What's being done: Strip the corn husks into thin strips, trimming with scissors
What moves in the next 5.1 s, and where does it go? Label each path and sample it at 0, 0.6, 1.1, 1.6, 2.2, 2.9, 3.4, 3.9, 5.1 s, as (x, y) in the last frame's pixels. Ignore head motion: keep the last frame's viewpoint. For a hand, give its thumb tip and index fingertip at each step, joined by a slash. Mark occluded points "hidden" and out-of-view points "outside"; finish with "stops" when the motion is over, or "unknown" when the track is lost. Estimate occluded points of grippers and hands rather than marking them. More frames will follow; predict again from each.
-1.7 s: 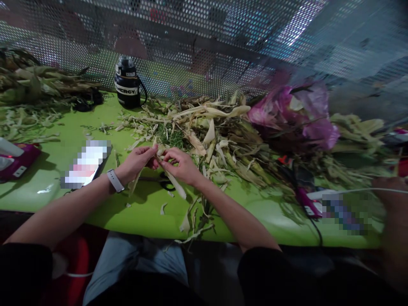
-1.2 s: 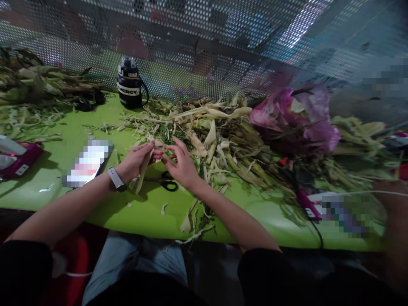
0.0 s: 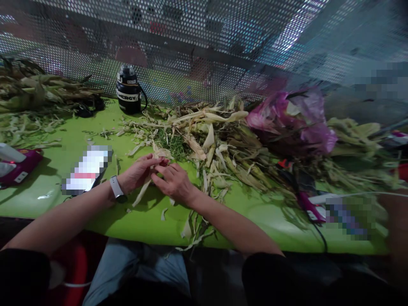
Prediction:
pale corn husk strips: (157, 163) (157, 161) (166, 158) (167, 159) (163, 160) (164, 165) (165, 167) (171, 187) (163, 161)
left hand: (163, 158)/(164, 159) (158, 151)/(159, 153) (161, 155)/(163, 155) (163, 161)/(162, 156) (163, 158)/(163, 156) (166, 163)/(166, 163) (168, 167)/(166, 167) unknown
right hand: (156, 179)/(148, 176) (160, 175)/(157, 171) (167, 160)/(167, 160) (167, 160)/(169, 161) (183, 151)/(168, 156) (177, 149)/(176, 152) (171, 161)/(174, 163) (178, 162)/(170, 159) (166, 169)/(160, 168)

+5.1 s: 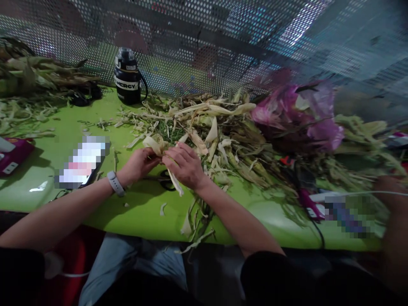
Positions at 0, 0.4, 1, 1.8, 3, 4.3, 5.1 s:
left hand: (166, 163)/(165, 163) (165, 165)/(166, 163) (171, 165)/(170, 164) (162, 160)/(162, 162) (161, 148)/(158, 143) (163, 158)/(163, 160) (162, 147)/(155, 154)
right hand: (166, 162)/(159, 162) (169, 150)/(166, 154) (170, 149)/(168, 153) (174, 154)/(170, 159) (160, 163)/(159, 163) (172, 147)/(174, 153) (165, 159)/(171, 129)

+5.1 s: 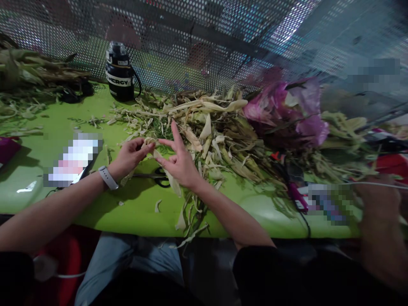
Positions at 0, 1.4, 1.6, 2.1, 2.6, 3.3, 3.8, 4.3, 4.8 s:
pale corn husk strips: (156, 152) (155, 150) (157, 153) (157, 160) (158, 160) (161, 163) (171, 176) (167, 163) (163, 155)
left hand: (156, 144)/(149, 151) (155, 148)/(145, 143) (156, 150)/(146, 145) (160, 158)/(150, 153) (157, 160)/(154, 148) (161, 169)/(165, 145) (168, 191)/(181, 176) (169, 167)/(172, 160) (164, 161)/(169, 148)
right hand: (159, 156)/(165, 126) (183, 136)/(175, 143) (167, 149)/(163, 148) (154, 156)/(164, 159) (158, 158)/(159, 158) (159, 159)/(159, 155) (166, 142)/(171, 147) (182, 127)/(180, 138) (174, 153)/(178, 154)

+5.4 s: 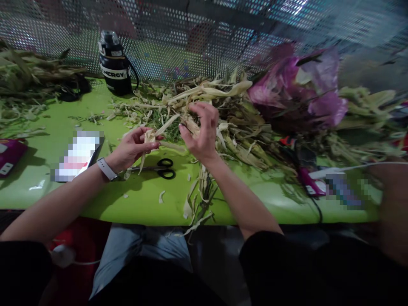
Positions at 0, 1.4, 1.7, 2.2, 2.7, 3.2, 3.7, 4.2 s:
pale corn husk strips: (153, 138) (151, 138) (149, 134) (156, 138) (155, 136) (156, 139) (163, 145) (163, 148)
left hand: (158, 146)/(153, 135) (156, 140)/(150, 117) (154, 137)/(149, 116) (158, 143)/(154, 122) (157, 141)/(147, 120) (160, 147)/(156, 126) (163, 154)/(164, 134) (167, 163)/(166, 133)
right hand: (180, 127)/(181, 117) (145, 174)/(154, 179) (145, 179)/(153, 182) (164, 136)/(164, 154) (168, 134)/(168, 152) (170, 130)/(162, 146) (170, 128)/(167, 135) (155, 153)/(157, 149)

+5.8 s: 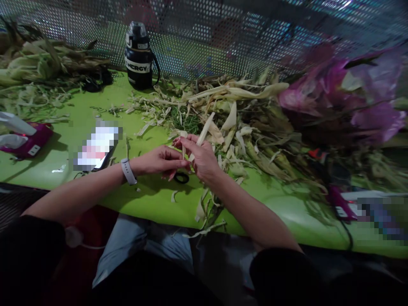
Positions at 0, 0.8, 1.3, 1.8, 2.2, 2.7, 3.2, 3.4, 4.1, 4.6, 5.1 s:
pale corn husk strips: (188, 154) (176, 130) (172, 132) (173, 127) (170, 132) (170, 135) (180, 144) (180, 143) (180, 145) (172, 136) (169, 135)
left hand: (191, 165)/(184, 174) (178, 133)/(183, 137) (177, 130)/(178, 132) (171, 126)/(173, 129) (176, 131)/(170, 136) (174, 132)/(169, 138) (182, 140)/(177, 152) (182, 145)/(177, 153) (182, 144)/(177, 153) (175, 134)/(172, 142) (172, 130)/(174, 131)

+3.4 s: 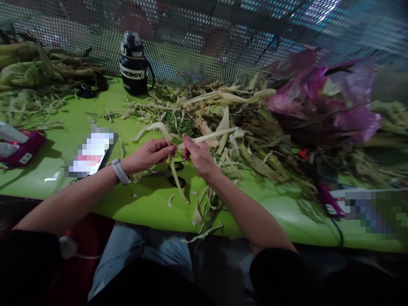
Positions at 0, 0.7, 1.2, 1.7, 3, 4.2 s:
pale corn husk strips: (175, 149) (176, 150) (167, 141) (165, 141) (172, 141) (175, 142)
left hand: (177, 150)/(172, 159) (177, 150)/(173, 158) (171, 140)/(167, 147) (167, 136)/(169, 137) (175, 148)/(176, 141) (174, 154)/(176, 148)
right hand: (182, 135)/(184, 157) (186, 131)/(182, 154) (165, 149)/(170, 161) (168, 153)/(171, 154) (175, 144)/(179, 146) (177, 145)/(175, 146)

